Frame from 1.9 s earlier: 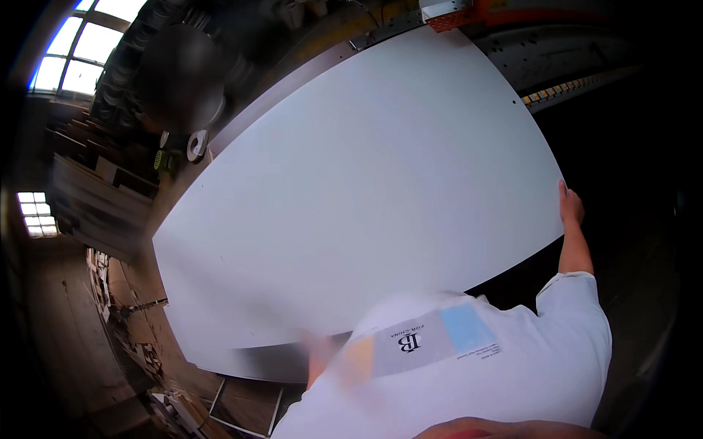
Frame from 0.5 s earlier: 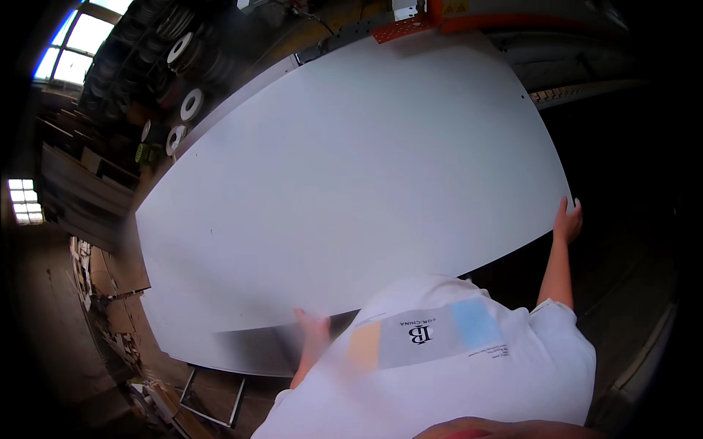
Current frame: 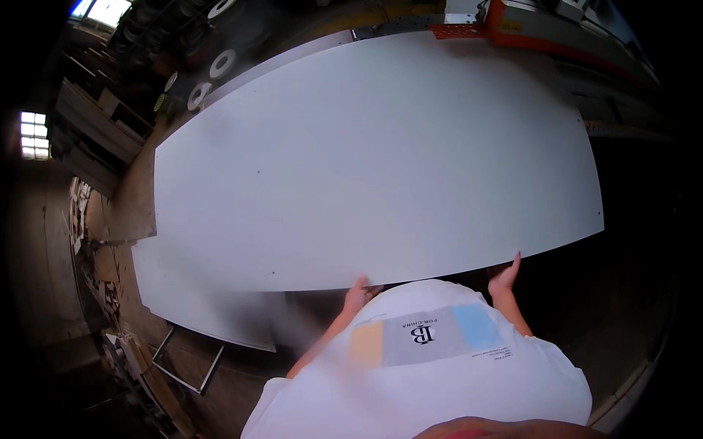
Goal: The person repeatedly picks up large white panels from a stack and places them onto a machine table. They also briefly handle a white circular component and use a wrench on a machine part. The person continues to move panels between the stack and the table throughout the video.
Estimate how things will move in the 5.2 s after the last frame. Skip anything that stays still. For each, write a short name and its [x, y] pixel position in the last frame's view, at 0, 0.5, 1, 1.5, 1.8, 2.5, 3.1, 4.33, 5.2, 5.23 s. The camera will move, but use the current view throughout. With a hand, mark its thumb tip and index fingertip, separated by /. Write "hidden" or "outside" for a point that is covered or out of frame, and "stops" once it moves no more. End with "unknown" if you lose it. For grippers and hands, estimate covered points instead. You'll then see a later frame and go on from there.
large white panel with drilled holes: [384, 159] [345, 158] [337, 160] [381, 150] [373, 169] [375, 175] [370, 165] [468, 177] [188, 351] [188, 351]
left hand: [364, 276]/[379, 279] [254, 286]/[269, 285] [244, 276]/[253, 277] [270, 281]/[280, 283] [286, 284]/[298, 293] [171, 290]/[202, 258] [116, 297]/[138, 247] [208, 269]/[245, 224] [170, 316]/[182, 268] [170, 317]/[181, 270]
right hand: [519, 253]/[505, 248] [438, 254]/[428, 257] [392, 256]/[385, 258] [442, 256]/[430, 254] [452, 249]/[443, 249] [429, 256]/[413, 262] [372, 271]/[364, 278] [437, 264]/[442, 282] [210, 318]/[224, 302] [210, 319]/[223, 303]

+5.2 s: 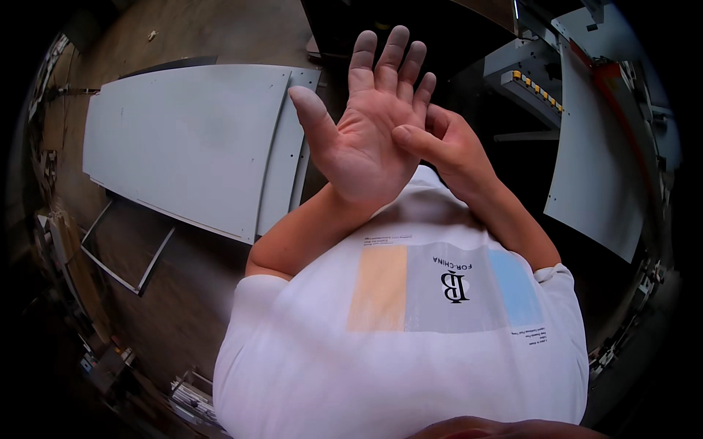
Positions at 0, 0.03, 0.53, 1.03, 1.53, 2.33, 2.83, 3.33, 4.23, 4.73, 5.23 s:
white panel with one long groove: [187, 143] [187, 143] [187, 143] [187, 143] [187, 143] [187, 143] [187, 143] [211, 151] [153, 144] [183, 89] [275, 39]
right hand: [403, 133]/[391, 122] [397, 135]/[386, 123] [352, 153]/[343, 133] [334, 137]/[322, 121] [352, 75]/[346, 87] [298, 104]/[310, 109] [320, 121]/[328, 123] [342, 130]/[351, 133] [244, 175]/[253, 177] [254, 100]/[258, 104] [429, 17]/[425, 23]

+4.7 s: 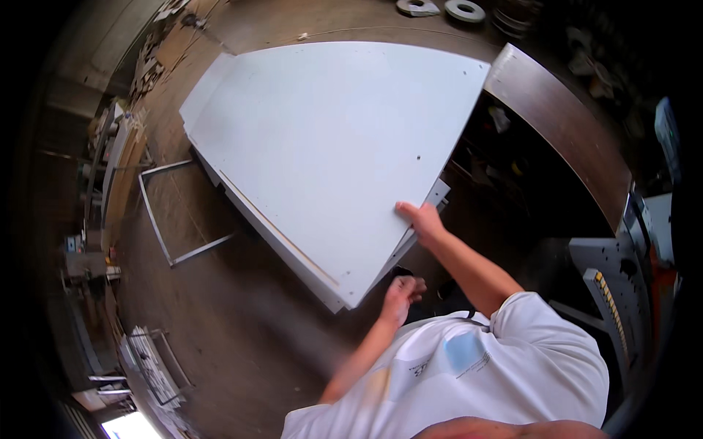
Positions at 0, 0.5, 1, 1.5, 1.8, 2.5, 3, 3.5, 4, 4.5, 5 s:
white panel with one long groove: [335, 137] [456, 153] [481, 136] [540, 116] [603, 175] [600, 270] [613, 357] [627, 351] [625, 313] [635, 337] [630, 360]
left hand: [406, 281]/[411, 280] [392, 288]/[399, 289] [332, 217]/[345, 219] [341, 220]/[357, 223] [336, 213]/[351, 216] [326, 232]/[339, 235] [415, 262]/[422, 265] [444, 294]/[449, 298] [456, 305]/[452, 291] [497, 328]/[493, 328] [483, 328]/[486, 328]
right hand: [401, 205]/[400, 207] [569, 208]/[562, 209] [615, 257]/[607, 257] [606, 303]/[596, 315] [601, 304]/[589, 315] [556, 368]/[542, 375] [565, 394]/[557, 397] [532, 392]/[520, 390] [518, 379]/[506, 373] [529, 389]/[518, 383] [551, 393]/[543, 388]

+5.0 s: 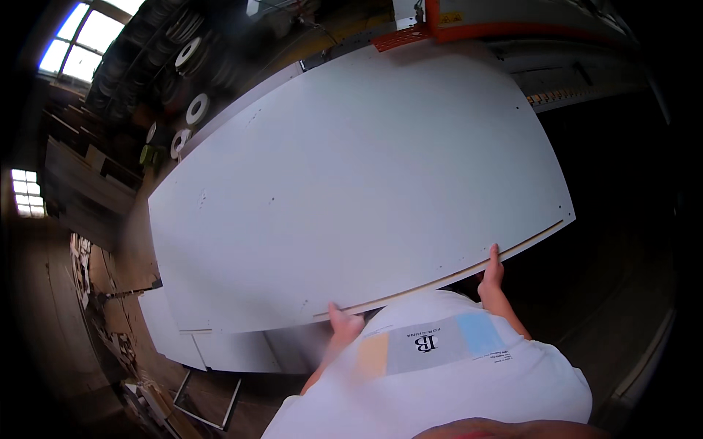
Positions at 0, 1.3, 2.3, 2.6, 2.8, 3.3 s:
white panel with two short grooves and a label: hidden [317, 194] [380, 163] [380, 166] [388, 167] [421, 162]
left hand: [335, 301]/[347, 295] [273, 315]/[285, 319] [328, 297]/[341, 304] [323, 309]/[327, 313] [305, 315]/[307, 316] [295, 332]/[298, 333]
right hand: [497, 245]/[486, 251] [387, 268]/[383, 272] [456, 246]/[448, 251] [431, 255]/[421, 261] [401, 267]/[396, 273] [376, 279]/[373, 284]

